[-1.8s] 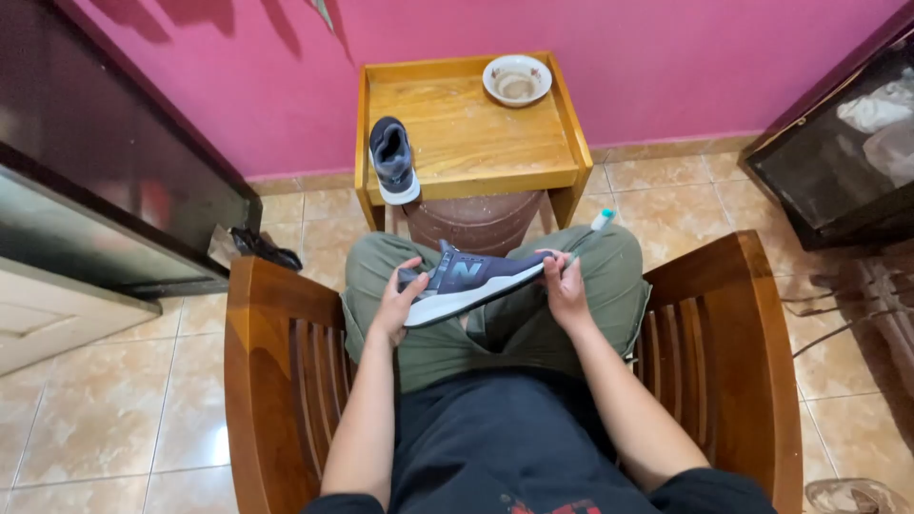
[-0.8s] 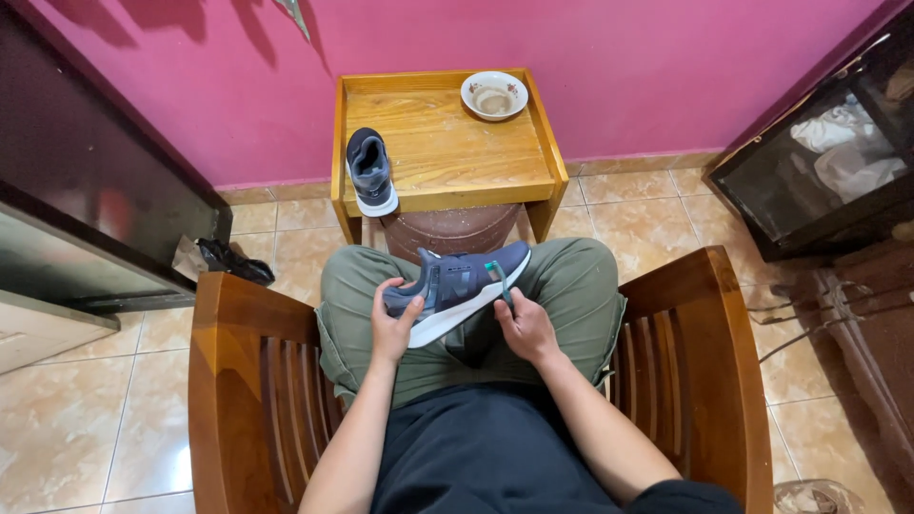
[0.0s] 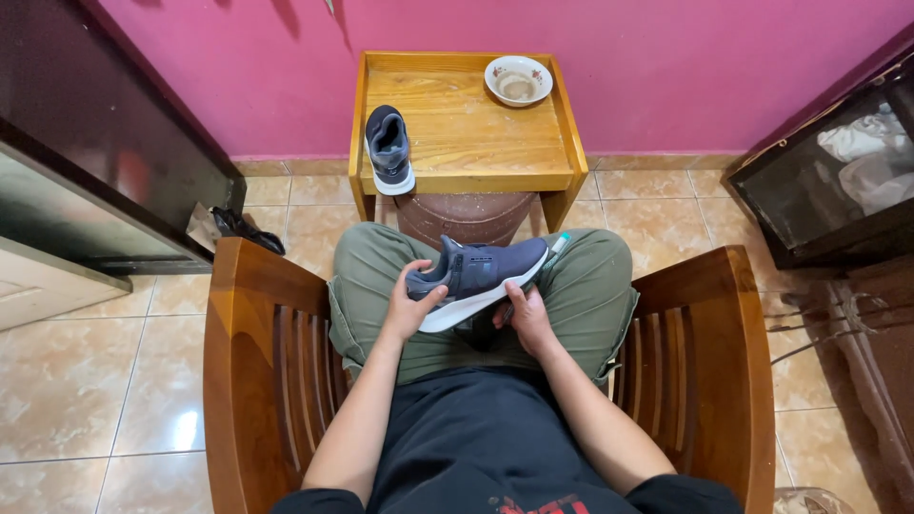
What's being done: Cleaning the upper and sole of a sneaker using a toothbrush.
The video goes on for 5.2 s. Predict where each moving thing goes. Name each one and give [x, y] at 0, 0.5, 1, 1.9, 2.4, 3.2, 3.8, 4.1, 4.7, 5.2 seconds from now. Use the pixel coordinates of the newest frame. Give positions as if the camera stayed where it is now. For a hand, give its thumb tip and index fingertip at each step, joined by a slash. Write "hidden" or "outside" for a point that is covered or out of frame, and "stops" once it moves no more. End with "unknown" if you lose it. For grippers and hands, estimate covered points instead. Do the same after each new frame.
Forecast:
navy sneaker with white midsole: [477, 277] [475, 278] [475, 279] [477, 279] [475, 278] [428, 281] [449, 287] [467, 292] [445, 269] [445, 273]
teal toothbrush: [541, 267] [538, 270] [539, 271] [539, 269] [539, 270] [526, 264] [500, 273] [514, 272] [474, 277] [480, 285]
left hand: [449, 289]/[430, 263] [449, 288]/[430, 266] [449, 289]/[430, 267] [448, 286]/[430, 274] [448, 286]/[430, 274] [410, 267]/[388, 261] [447, 270]/[414, 266] [461, 274]/[448, 276] [403, 242]/[418, 247] [400, 251]/[417, 259]
right hand: [509, 280]/[509, 281] [508, 279]/[510, 282] [510, 281]/[509, 285] [510, 280]/[508, 287] [511, 279]/[509, 288] [513, 280]/[500, 308] [470, 316]/[497, 310] [500, 287]/[495, 300] [484, 298]/[484, 320] [484, 301]/[484, 327]

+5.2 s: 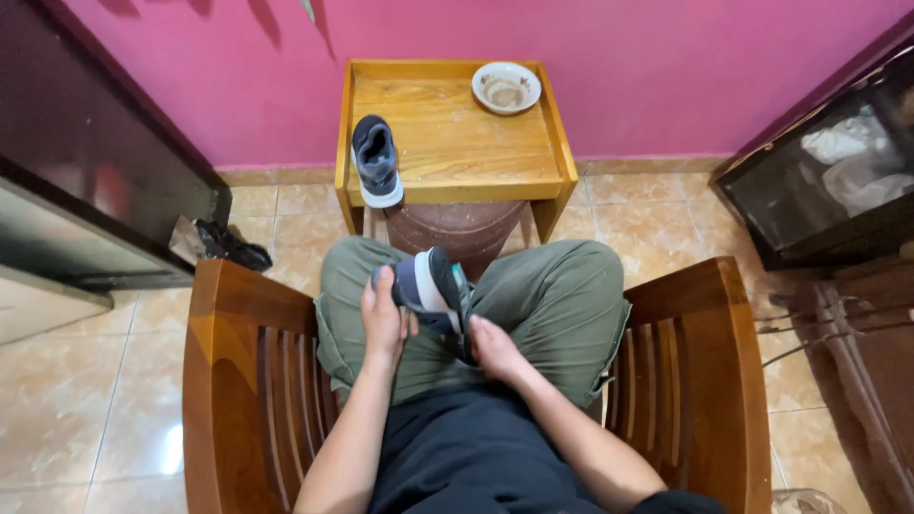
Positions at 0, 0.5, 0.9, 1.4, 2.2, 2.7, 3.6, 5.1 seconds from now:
left hand: [382, 270]/[400, 277] [368, 268]/[386, 270] [357, 280]/[366, 264] [415, 315]/[376, 277] [431, 308]/[374, 272] [430, 309]/[375, 274] [430, 306]/[374, 276] [435, 316]/[382, 284]
right hand: [471, 316]/[471, 342] [459, 321]/[461, 351] [470, 315]/[459, 323] [466, 318]/[456, 319] [466, 318]/[458, 320] [462, 321]/[451, 320] [479, 314]/[473, 310] [473, 316]/[463, 321]

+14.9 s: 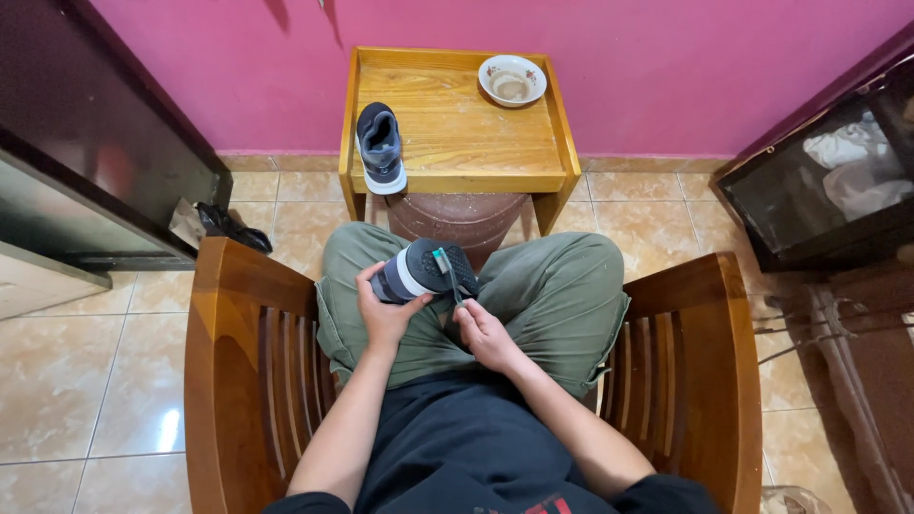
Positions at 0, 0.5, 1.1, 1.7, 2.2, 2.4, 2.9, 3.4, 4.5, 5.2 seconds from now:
navy sneaker with white midsole: [424, 271] [422, 272] [422, 272] [421, 272] [428, 278] [425, 280] [417, 270] [426, 277] [428, 275] [447, 269]
teal toothbrush: [454, 283] [460, 280] [466, 281] [471, 281] [458, 279] [470, 281] [469, 276] [468, 275] [464, 274] [495, 265]
left hand: [434, 295]/[381, 263] [435, 296]/[382, 263] [435, 297]/[382, 264] [435, 296]/[382, 264] [442, 305]/[391, 269] [440, 305]/[389, 269] [436, 295]/[382, 263] [442, 303]/[391, 269] [443, 304]/[394, 271] [453, 306]/[421, 249]
right hand: [461, 311]/[452, 321] [467, 307]/[461, 314] [468, 309]/[462, 316] [473, 307]/[466, 315] [463, 306]/[453, 315] [474, 304]/[464, 312] [473, 304]/[462, 310] [479, 295]/[471, 306] [473, 298]/[466, 307] [498, 290]/[484, 298]

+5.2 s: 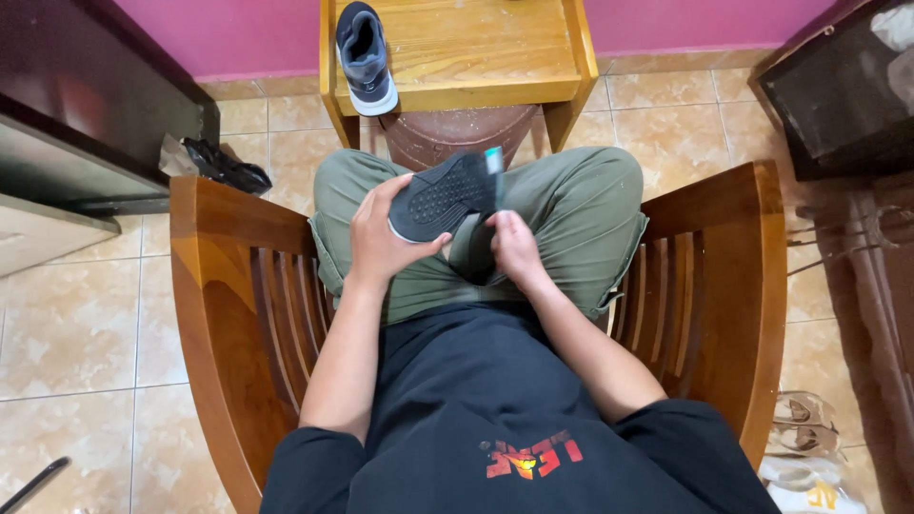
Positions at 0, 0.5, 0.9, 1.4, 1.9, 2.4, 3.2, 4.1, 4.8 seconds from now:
navy sneaker with white midsole: [441, 197] [472, 189] [488, 212] [500, 213] [499, 206] stops
teal toothbrush: [498, 188] [592, 113] [567, 127] [568, 214] [576, 228] [646, 222] [654, 222] [662, 159] [597, 180]
left hand: [450, 238]/[410, 176] [455, 246]/[396, 192] [479, 267]/[432, 211] [482, 276]/[443, 211] [479, 261]/[436, 199] stops
right hand: [502, 216]/[488, 225] [591, 160]/[567, 174] [571, 171]/[571, 178] [571, 247]/[576, 250] [603, 244]/[602, 246] [681, 240]/[657, 230] [691, 244]/[662, 231] [681, 194]/[668, 174] [610, 210]/[601, 180]

